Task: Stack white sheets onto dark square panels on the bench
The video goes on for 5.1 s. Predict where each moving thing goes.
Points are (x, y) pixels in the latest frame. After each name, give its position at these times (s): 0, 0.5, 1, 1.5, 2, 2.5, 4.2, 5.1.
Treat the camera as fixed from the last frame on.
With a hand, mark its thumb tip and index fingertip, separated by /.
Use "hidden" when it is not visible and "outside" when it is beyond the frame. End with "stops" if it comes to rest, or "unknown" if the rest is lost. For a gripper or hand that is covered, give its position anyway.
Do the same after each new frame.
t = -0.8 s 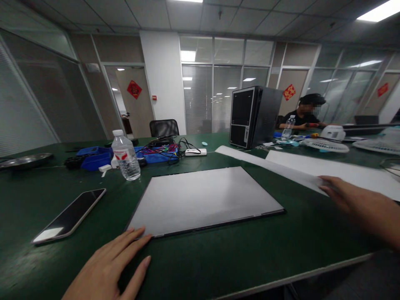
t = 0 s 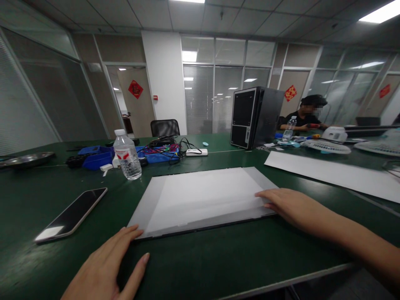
translucent white sheet: (209, 196) (204, 195) (201, 195) (198, 196) (199, 197) stops
translucent white sheet: (333, 173) (333, 173) (333, 173) (333, 173) (333, 173) (333, 173) (307, 179) (241, 192)
right hand: (267, 205)/(257, 198) (256, 205)/(245, 201) (250, 207)/(241, 203) (246, 209)/(237, 204) (247, 212)/(237, 205) (247, 215)/(237, 208) (262, 174)/(260, 173) (275, 195)/(269, 187)

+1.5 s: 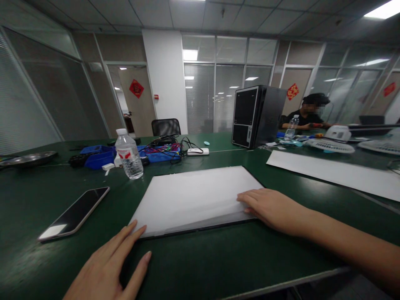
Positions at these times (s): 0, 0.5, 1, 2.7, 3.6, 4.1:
translucent white sheet: (334, 172) (334, 172) (334, 172) (310, 179) (243, 192) hidden
right hand: (248, 209)/(239, 203) (249, 212)/(239, 205) (249, 215)/(239, 208) (264, 174)/(262, 173) (277, 195)/(271, 187) unknown

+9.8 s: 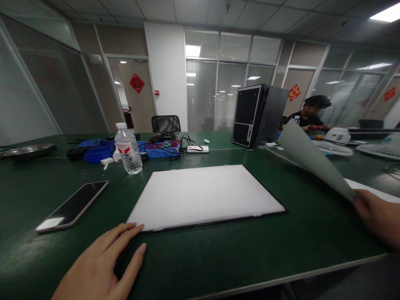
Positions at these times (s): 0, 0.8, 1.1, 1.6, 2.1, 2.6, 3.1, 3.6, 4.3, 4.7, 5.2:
opaque white sheet: (325, 167) (228, 198) (228, 199) (228, 199) (227, 197) (216, 194) (209, 190) (205, 191) stops
right hand: (347, 197)/(352, 200) (279, 221)/(264, 211) (295, 221)/(276, 217) (298, 221)/(278, 214) (289, 218)/(274, 216) (282, 219)/(270, 204) (279, 223)/(266, 205) (279, 225)/(268, 203) (278, 217)/(270, 203) (278, 221)/(269, 207) (279, 220)/(269, 207)

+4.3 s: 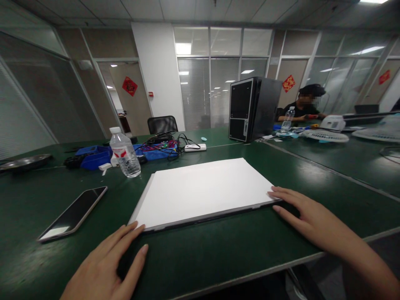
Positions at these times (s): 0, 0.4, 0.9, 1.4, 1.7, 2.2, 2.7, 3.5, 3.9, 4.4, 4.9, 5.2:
left hand: (140, 250)/(141, 229) (139, 250)/(142, 228) (138, 250)/(141, 230) (138, 250)/(141, 230) (138, 250)/(140, 231) (139, 249)/(139, 229) (137, 249)/(138, 227) (140, 250)/(143, 223) (138, 257)/(145, 229) (132, 253)/(139, 231) (134, 245)/(132, 226) (127, 241)/(131, 226)
right hand: (276, 208)/(268, 195) (276, 211)/(267, 199) (277, 211)/(267, 199) (277, 209)/(268, 198) (278, 209)/(268, 198) (277, 211)/(267, 199) (276, 211)/(265, 199) (276, 205)/(272, 191) (278, 206)/(272, 193) (277, 204)/(273, 193) (276, 200)/(274, 193) (277, 204)/(276, 189)

